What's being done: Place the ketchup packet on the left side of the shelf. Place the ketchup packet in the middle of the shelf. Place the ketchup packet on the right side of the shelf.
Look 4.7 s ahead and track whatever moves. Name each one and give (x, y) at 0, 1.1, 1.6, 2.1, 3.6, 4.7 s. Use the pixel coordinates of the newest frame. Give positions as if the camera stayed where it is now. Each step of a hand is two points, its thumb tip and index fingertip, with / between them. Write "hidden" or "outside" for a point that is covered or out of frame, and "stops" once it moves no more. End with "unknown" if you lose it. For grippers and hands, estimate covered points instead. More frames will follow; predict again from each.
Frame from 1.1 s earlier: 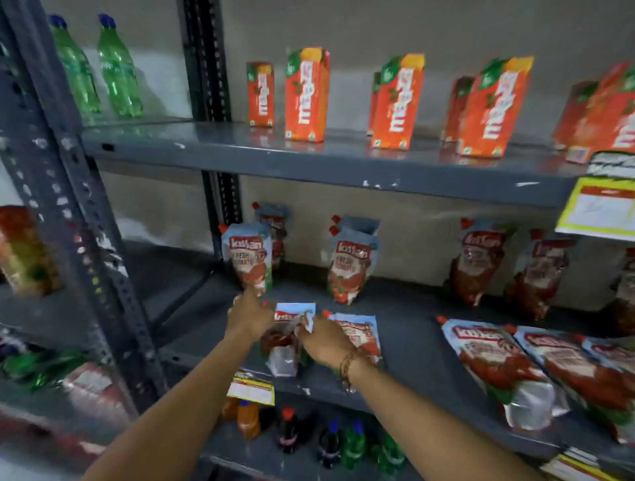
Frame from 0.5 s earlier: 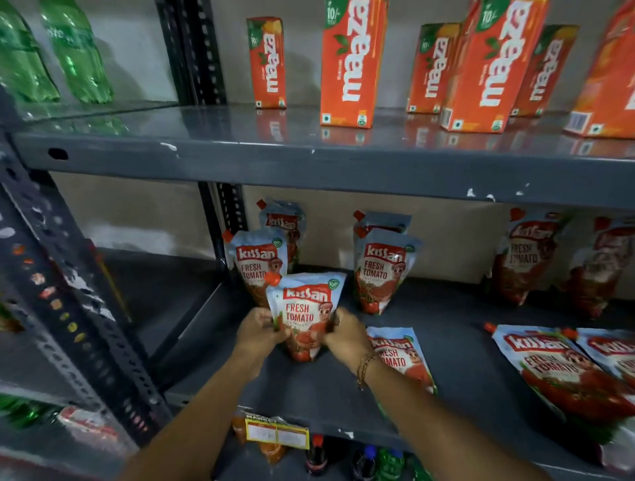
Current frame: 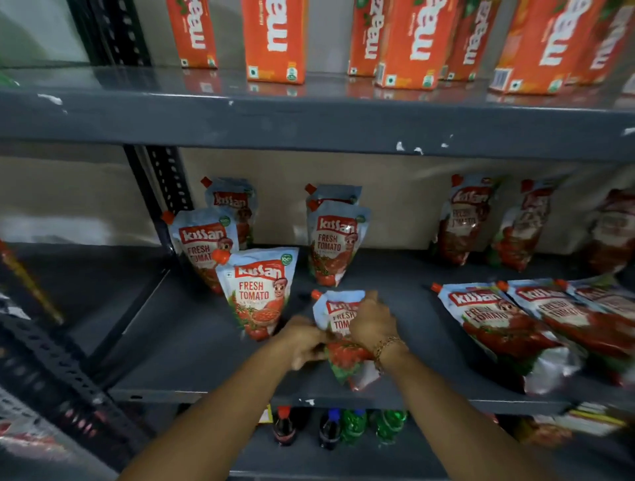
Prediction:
small Kissan ketchup pouch: (344, 334) (342, 293) stops
large Kissan ketchup pouch: (503, 332) (510, 308) (497, 276) stops
large Kissan ketchup pouch: (568, 323) (568, 323) (562, 329) (553, 305) (630, 276) (582, 276)
large Kissan ketchup pouch: (612, 303) (612, 303) (612, 303) (612, 303) outside outside
left hand: (340, 338)/(340, 331) (499, 312)/(483, 294) (484, 312)/(482, 309) (559, 292)/(554, 283) outside (588, 245)/(545, 261)
right hand: (357, 317)/(366, 298) (520, 296)/(521, 310) (533, 298)/(528, 293) (603, 293)/(594, 299) outside (625, 253)/(599, 257)

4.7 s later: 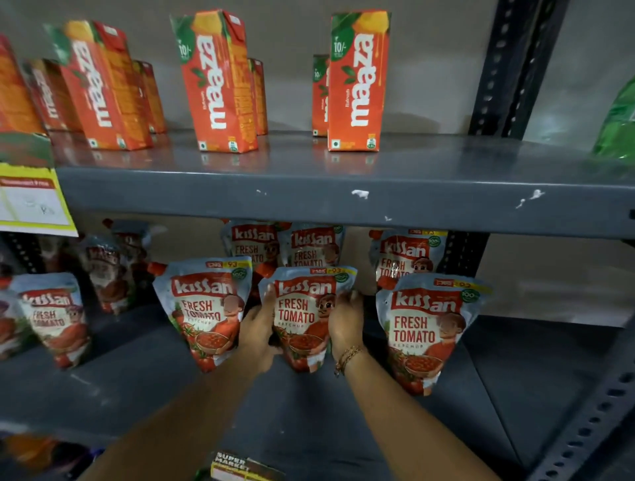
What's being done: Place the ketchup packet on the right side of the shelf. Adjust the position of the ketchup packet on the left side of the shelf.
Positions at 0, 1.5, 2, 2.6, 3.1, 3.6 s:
small Kissan ketchup pouch: (7, 322) (7, 322) (7, 322) (7, 322) (13, 313) outside
small Kissan ketchup pouch: (53, 318) (53, 318) (53, 318) (62, 308) (50, 307) (50, 307)
large Kissan ketchup pouch: (206, 310) (223, 304) (233, 299) (239, 313) stops
large Kissan ketchup pouch: (303, 315) (333, 326) (333, 326) (333, 326) hidden hidden
left hand: (272, 282)/(279, 298) (188, 280)/(201, 299) (106, 315)/(103, 320) (28, 288)/(59, 301) outside outside
right hand: (341, 293)/(338, 297) (244, 293)/(247, 297) (197, 328)/(215, 333) (73, 313)/(74, 308) outside outside

